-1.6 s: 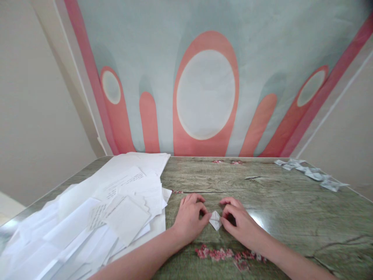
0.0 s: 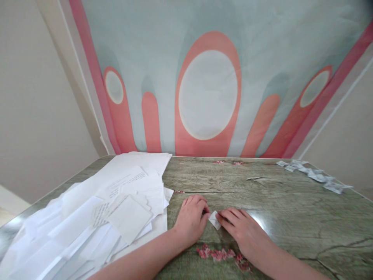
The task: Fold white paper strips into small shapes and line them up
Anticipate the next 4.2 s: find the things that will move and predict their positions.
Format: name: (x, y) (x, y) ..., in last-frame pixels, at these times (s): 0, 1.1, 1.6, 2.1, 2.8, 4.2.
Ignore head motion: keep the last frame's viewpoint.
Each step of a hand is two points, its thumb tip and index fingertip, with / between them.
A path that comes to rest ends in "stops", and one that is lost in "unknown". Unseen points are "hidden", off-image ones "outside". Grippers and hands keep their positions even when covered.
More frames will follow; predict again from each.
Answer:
left hand: (206, 215)/(209, 213) (215, 237)/(218, 219) (215, 234)/(217, 218) (216, 235)/(217, 219) (215, 243)/(220, 220) (205, 225)/(214, 226)

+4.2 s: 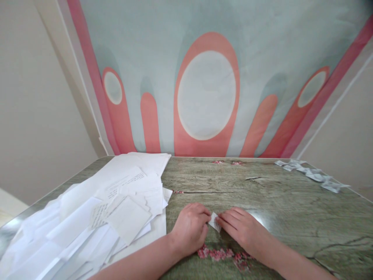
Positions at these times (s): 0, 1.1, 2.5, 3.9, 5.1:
small folded white paper: (215, 222) (220, 215) (217, 221) stops
left hand: (204, 225)/(213, 226) (216, 229)/(214, 209) (212, 224)/(214, 226) (214, 222)/(212, 223) (216, 225)/(220, 213)
right hand: (225, 227)/(216, 222) (228, 218)/(221, 211) (225, 224)/(222, 228) (224, 219)/(226, 227) (225, 220)/(226, 223)

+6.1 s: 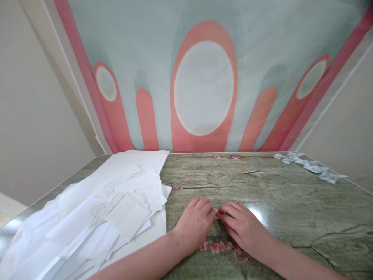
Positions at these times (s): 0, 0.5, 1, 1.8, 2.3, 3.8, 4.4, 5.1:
right hand: (226, 221)/(217, 220) (223, 216)/(218, 215) (225, 219)/(220, 218) (228, 221)/(225, 221) (227, 216)/(218, 212) (230, 218)/(219, 212) (224, 213)/(221, 215) (223, 215)/(221, 211)

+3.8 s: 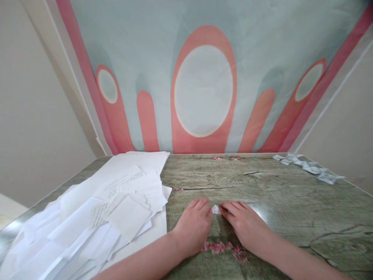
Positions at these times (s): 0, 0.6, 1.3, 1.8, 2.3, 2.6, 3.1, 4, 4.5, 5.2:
left hand: (211, 227)/(213, 213) (213, 218)/(213, 218) (213, 214)/(214, 219) (218, 213)/(220, 216) (220, 221)/(222, 211) (219, 221)/(223, 208) (220, 221)/(225, 209) (217, 218)/(222, 208) (213, 219)/(220, 208) (212, 215)/(219, 215)
right hand: (230, 219)/(219, 212) (224, 214)/(221, 216) (223, 216)/(221, 211) (223, 214)/(222, 221) (223, 213)/(226, 217) (220, 219)/(223, 218) (223, 219)/(223, 217) (223, 218)/(219, 213) (225, 217)/(218, 213) (224, 215)/(217, 213)

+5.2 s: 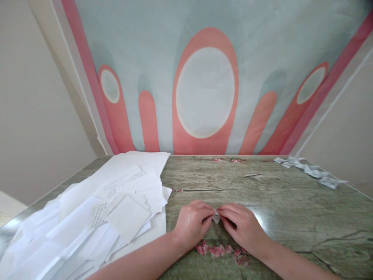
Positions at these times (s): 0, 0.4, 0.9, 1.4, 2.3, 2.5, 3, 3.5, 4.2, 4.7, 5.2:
left hand: (212, 217)/(219, 217) (213, 222)/(218, 221) (214, 239)/(219, 221) (213, 238)/(217, 225) (213, 217)/(213, 218) (212, 216)/(212, 217) (211, 214)/(209, 214) (211, 214)/(208, 212) (210, 216)/(211, 216) (210, 229)/(213, 217) (211, 226)/(213, 216)
right hand: (225, 217)/(217, 215) (224, 222)/(217, 222) (228, 228)/(216, 222) (224, 230)/(218, 226) (221, 216)/(219, 221) (221, 215)/(222, 220) (220, 214)/(224, 219) (220, 214)/(222, 217) (223, 223)/(215, 221) (225, 221)/(214, 220) (223, 223)/(213, 217)

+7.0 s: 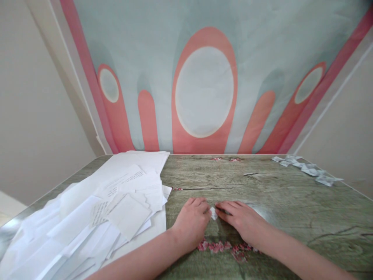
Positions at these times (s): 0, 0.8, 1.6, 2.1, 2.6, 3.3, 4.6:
left hand: (207, 223)/(213, 216) (208, 221)/(216, 214) (211, 218)/(217, 208) (213, 216)/(216, 206) (215, 224)/(212, 217) (210, 219)/(208, 223) (214, 215)/(212, 218)
right hand: (227, 218)/(214, 214) (222, 219)/(215, 215) (222, 215)/(212, 212) (221, 216)/(221, 221) (219, 214)/(220, 212) (223, 219)/(221, 224) (220, 215)/(224, 221)

